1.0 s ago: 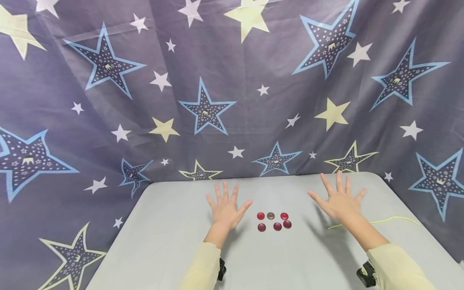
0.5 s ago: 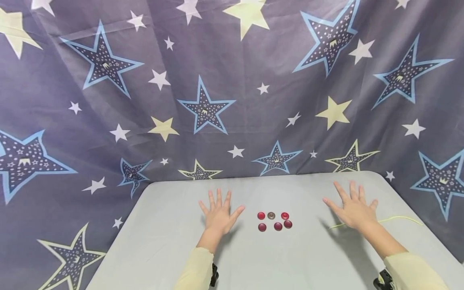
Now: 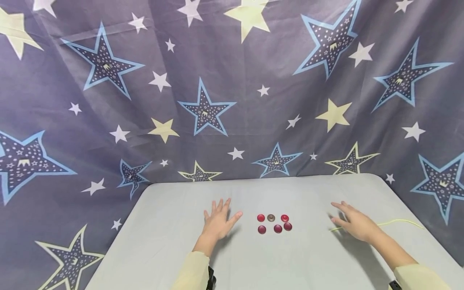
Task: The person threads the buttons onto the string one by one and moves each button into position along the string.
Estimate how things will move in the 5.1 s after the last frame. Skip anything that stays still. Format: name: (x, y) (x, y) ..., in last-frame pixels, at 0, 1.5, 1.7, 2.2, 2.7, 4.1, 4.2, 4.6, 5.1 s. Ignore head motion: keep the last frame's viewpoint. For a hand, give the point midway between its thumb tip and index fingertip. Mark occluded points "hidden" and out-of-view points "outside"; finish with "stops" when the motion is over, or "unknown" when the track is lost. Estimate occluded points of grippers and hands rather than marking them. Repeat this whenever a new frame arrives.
bright red button: (261, 217) (261, 217) (261, 217) (261, 217) (261, 217) (251, 211) stops
yellow string: (381, 224) (373, 224) (368, 225) (359, 227) (353, 227) stops
left hand: (230, 204) (251, 215) (254, 216) (257, 216) (257, 218) (249, 211) stops
right hand: (325, 211) (321, 226) (317, 223) (306, 217) (300, 216) (297, 214) (296, 213) (295, 211) (291, 211)

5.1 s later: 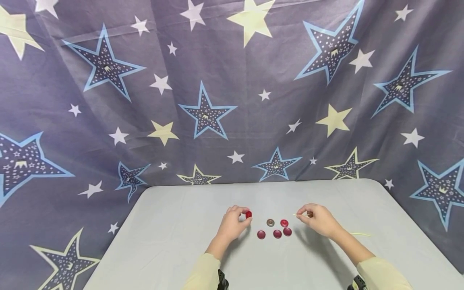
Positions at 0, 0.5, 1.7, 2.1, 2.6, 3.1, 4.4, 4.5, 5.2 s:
bright red button: (249, 214) (249, 214) (256, 216) (258, 218) (259, 219) (261, 219) (266, 220) stops
yellow string: (352, 234) (350, 234) (348, 234) (345, 235) (341, 234) (338, 235) (324, 234) (327, 237) (329, 237)
left hand: (245, 214) (246, 214) (251, 216) (253, 216) (255, 218) (257, 219) (262, 221) stops
right hand: (292, 215) (289, 215) (286, 215) (284, 216) (280, 218) (277, 219) (268, 222) stops

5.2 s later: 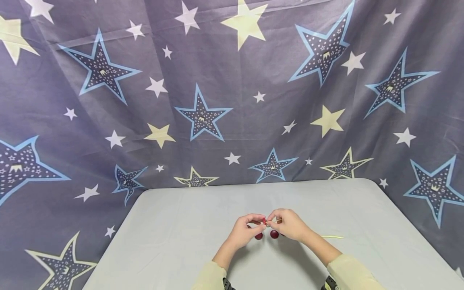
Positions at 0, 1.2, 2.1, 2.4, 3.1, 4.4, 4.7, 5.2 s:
bright red button: (264, 221) (264, 221) (265, 219) (265, 220) (266, 220) (275, 225) (280, 226) (286, 226)
yellow string: (324, 236) (321, 236) (300, 239) (299, 239) (288, 238) (290, 238) (293, 238) (296, 239)
right hand: (263, 223) (260, 221) (263, 221) (262, 223) (260, 222) (271, 226) (275, 225) (281, 226)

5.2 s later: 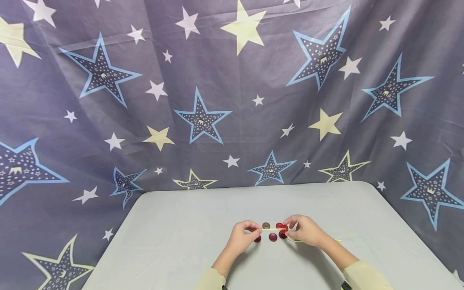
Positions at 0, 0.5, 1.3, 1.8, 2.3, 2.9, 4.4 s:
bright red button: (284, 229) (290, 229) (296, 228) (301, 230) (304, 229) (307, 229) (318, 228)
yellow string: (294, 241) (296, 240) (300, 239) (302, 236) (301, 230) stops
right hand: (280, 229) (284, 229) (291, 229) (295, 230) (299, 230) (302, 231) (312, 228)

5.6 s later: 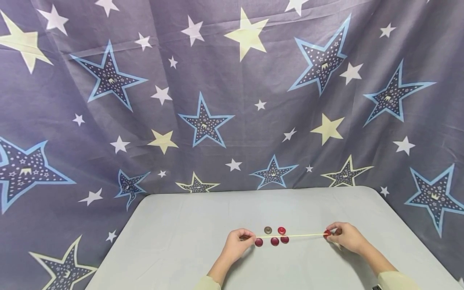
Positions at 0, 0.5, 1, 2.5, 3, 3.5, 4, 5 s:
yellow string: (299, 234) (300, 236) (302, 238) (302, 239) (301, 240) (317, 237) stops
left hand: (251, 237) (252, 238) (253, 238) (255, 237) (257, 236) (258, 236) stops
right hand: (321, 234) (323, 234) (324, 234) (297, 224) (285, 227) (272, 232) (265, 234) (263, 236)

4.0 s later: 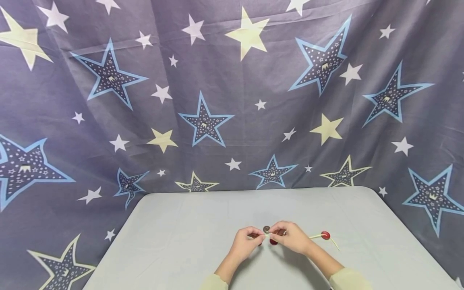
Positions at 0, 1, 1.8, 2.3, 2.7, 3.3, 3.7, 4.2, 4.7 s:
left hand: (259, 234) (261, 235) (261, 236) (259, 235) (254, 237) stops

